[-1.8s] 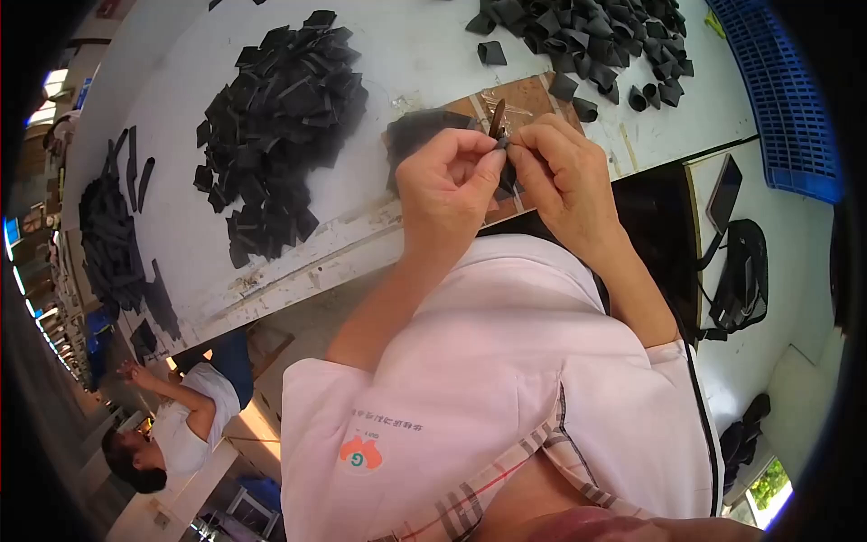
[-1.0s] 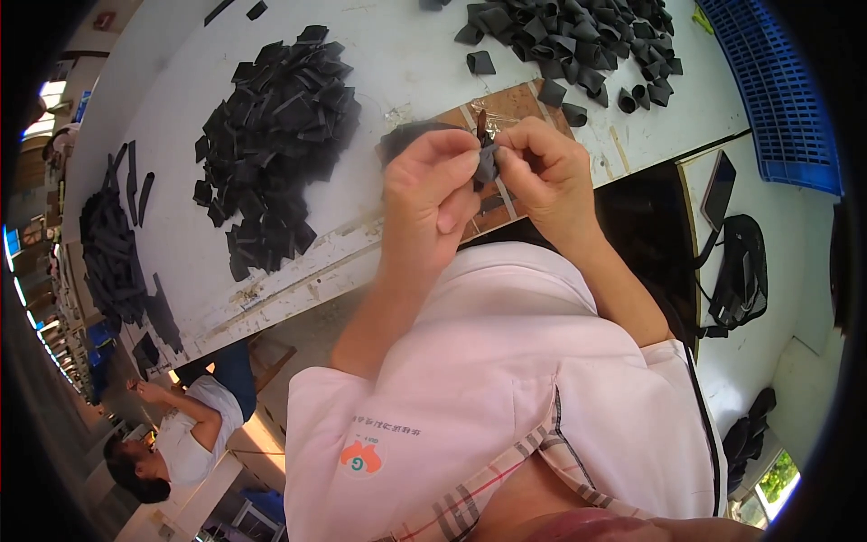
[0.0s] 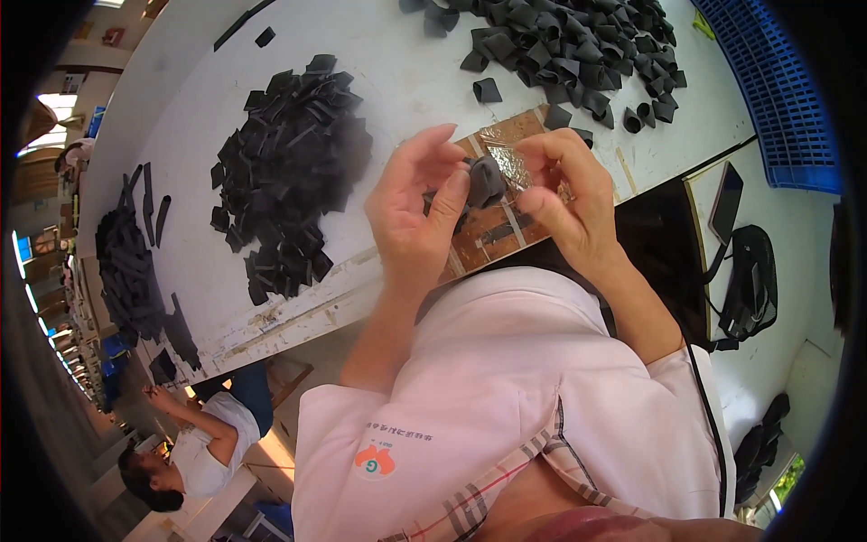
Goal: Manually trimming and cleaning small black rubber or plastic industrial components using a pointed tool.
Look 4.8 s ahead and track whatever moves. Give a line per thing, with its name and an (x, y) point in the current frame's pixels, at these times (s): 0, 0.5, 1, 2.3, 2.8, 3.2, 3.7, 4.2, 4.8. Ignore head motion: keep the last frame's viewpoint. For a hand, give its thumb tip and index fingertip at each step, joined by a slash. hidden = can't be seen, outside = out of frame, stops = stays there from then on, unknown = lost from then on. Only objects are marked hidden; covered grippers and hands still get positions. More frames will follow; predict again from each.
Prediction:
left hand: (463, 170)/(447, 132) (479, 177)/(481, 163) (457, 170)/(456, 159) (471, 176)/(466, 164) (434, 178)/(432, 159) (408, 174)/(411, 165) (471, 212)/(467, 198) (484, 210)/(483, 205) (473, 204)/(473, 195)
right hand: (518, 176)/(532, 159) (484, 191)/(495, 175) (489, 200)/(495, 172) (489, 189)/(500, 173) (541, 124)/(526, 145) (487, 213)/(495, 207) (493, 213)/(513, 218) (507, 228)/(515, 228) (498, 210)/(503, 204)

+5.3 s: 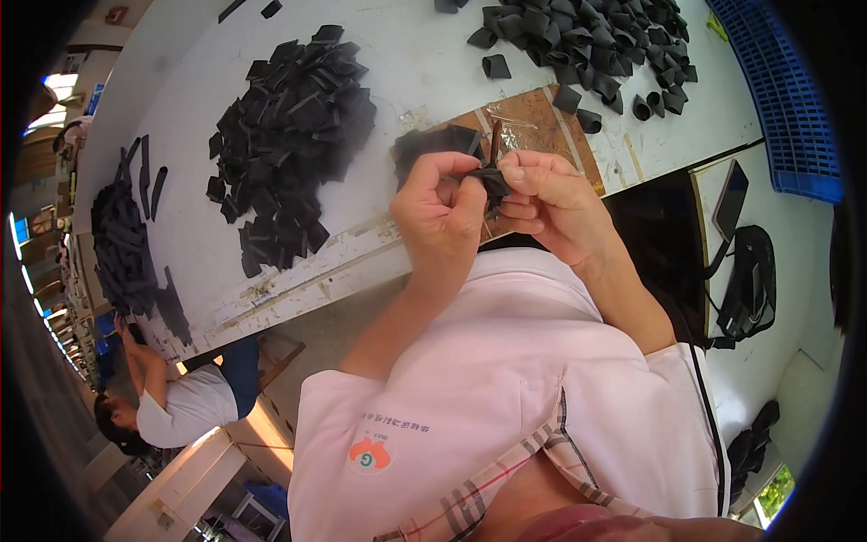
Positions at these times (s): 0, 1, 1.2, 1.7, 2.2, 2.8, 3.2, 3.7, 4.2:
small black fabric loop: (489, 184) (498, 147) (488, 142) (459, 127) (472, 137) (477, 127) hidden hidden hidden
small black fabric loop: hidden hidden hidden hidden hidden hidden hidden (482, 165) (496, 181)
left hand: (472, 181)/(472, 172) (489, 133)/(491, 122) (458, 126)/(459, 122) (400, 111)/(413, 104) (425, 145)/(430, 134) (469, 132)/(468, 126) (445, 158)/(442, 143) (477, 176)/(478, 167) (487, 182)/(489, 181)
right hand: (516, 166)/(508, 178) (512, 143)/(526, 117) (476, 173)/(497, 123) (485, 152)/(497, 127) (506, 148)/(509, 131) (516, 132)/(502, 115) (529, 138)/(521, 140) (498, 182)/(499, 169) (500, 194)/(504, 175)

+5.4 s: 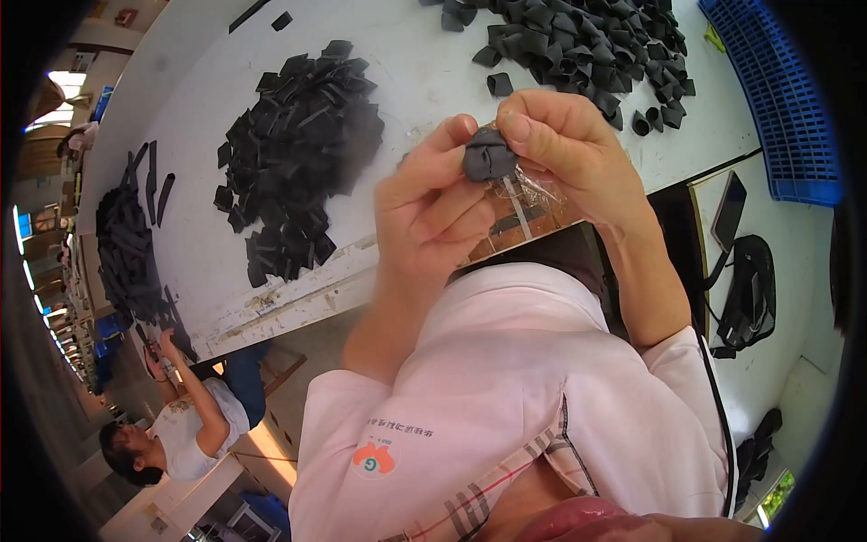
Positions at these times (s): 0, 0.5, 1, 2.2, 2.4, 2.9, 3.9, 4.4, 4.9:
small black fabric loop: (488, 156) (505, 163) (474, 147) (493, 156) (488, 153) hidden hidden hidden hidden
small black fabric loop: hidden hidden hidden hidden hidden hidden (507, 191) (502, 187) (502, 160)
left hand: (450, 151)/(464, 126) (494, 153)/(492, 109) (432, 151)/(436, 139) (488, 165)/(483, 160) (483, 166)/(478, 156) (484, 149)/(472, 141) (488, 183)/(483, 175) (481, 181)/(478, 167) (478, 158)/(479, 133)
right hand: (506, 121)/(513, 155) (500, 138)/(511, 152) (503, 170)/(513, 147) (534, 161)/(515, 144) (517, 165)/(509, 148) (558, 124)/(543, 127) (517, 188)/(520, 177) (528, 169)/(528, 190) (508, 133)/(514, 157)

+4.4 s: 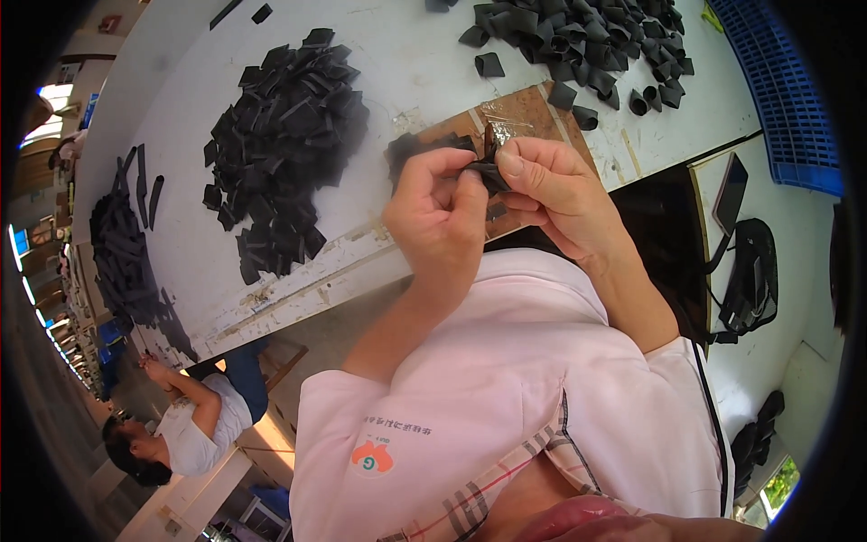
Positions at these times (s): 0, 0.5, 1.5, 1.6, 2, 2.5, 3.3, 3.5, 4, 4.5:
small black fabric loop: (488, 175) (487, 146) (476, 144) (470, 148) (481, 144) (482, 135) (475, 127) hidden hidden hidden
left hand: (465, 169)/(462, 155) (461, 145)/(461, 118) (447, 147)/(442, 126) (433, 146)/(428, 127) (465, 149)/(462, 132) (465, 140)/(458, 131) (465, 136)/(457, 131) (473, 166)/(457, 150) (437, 166)/(433, 166) (486, 201)/(490, 185)
right hand: (514, 155)/(515, 177) (491, 118)/(500, 142) (500, 178)/(507, 149) (498, 173)/(498, 143) (495, 153)/(498, 141) (490, 146)/(500, 138) (500, 135)/(506, 130) (558, 47)/(538, 59) (505, 185)/(506, 178) (524, 161)/(513, 175)

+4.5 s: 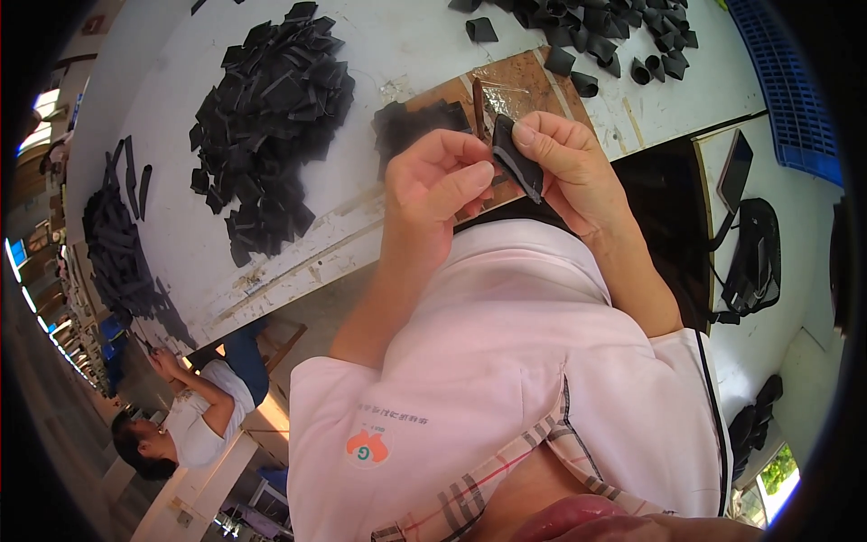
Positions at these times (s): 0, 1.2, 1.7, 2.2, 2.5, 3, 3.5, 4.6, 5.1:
small black fabric loop: (516, 157) (491, 153) (473, 122) (491, 106) (490, 100) (442, 93) (455, 106) hidden hidden
left hand: (478, 166)/(484, 150) (477, 152)/(468, 130) (430, 112)/(446, 91) (463, 105)/(466, 86) (471, 106)/(472, 87) (393, 93)/(406, 78) (421, 104)/(430, 90) (440, 129)/(441, 125) (463, 147)/(462, 142)
right hand: (520, 124)/(508, 139) (514, 134)/(510, 148) (477, 97)/(489, 124) (480, 126)/(491, 89) (485, 113)/(483, 96) (487, 118)/(484, 91) (491, 121)/(500, 110) (492, 149)/(490, 144) (485, 155)/(486, 147)

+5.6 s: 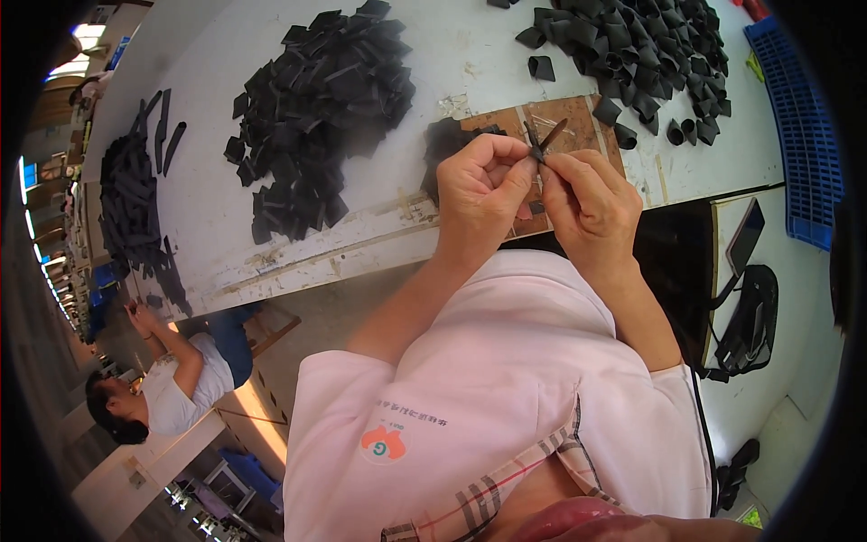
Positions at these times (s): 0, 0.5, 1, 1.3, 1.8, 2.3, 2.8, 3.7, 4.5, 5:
small black fabric loop: (536, 150) (532, 158) (552, 174) (562, 168) (531, 142) (556, 147) (534, 141) (537, 143) (565, 82) (565, 82)
left hand: (528, 160)/(530, 159) (523, 151)/(511, 139) (526, 169)/(528, 159) (517, 158)/(532, 125) (498, 130)/(524, 101) (558, 140)/(571, 110) (510, 135)/(514, 119) (539, 133)/(541, 121) (484, 182)/(480, 170) (479, 165)/(479, 156)
right hand: (549, 175)/(551, 164) (546, 171)/(546, 156) (573, 165)/(564, 171) (582, 131)/(580, 169) (557, 114)/(558, 151) (558, 160)/(577, 126) (549, 150)/(560, 134) (548, 154)/(562, 149) (537, 184)/(530, 197) (531, 197)/(529, 203)

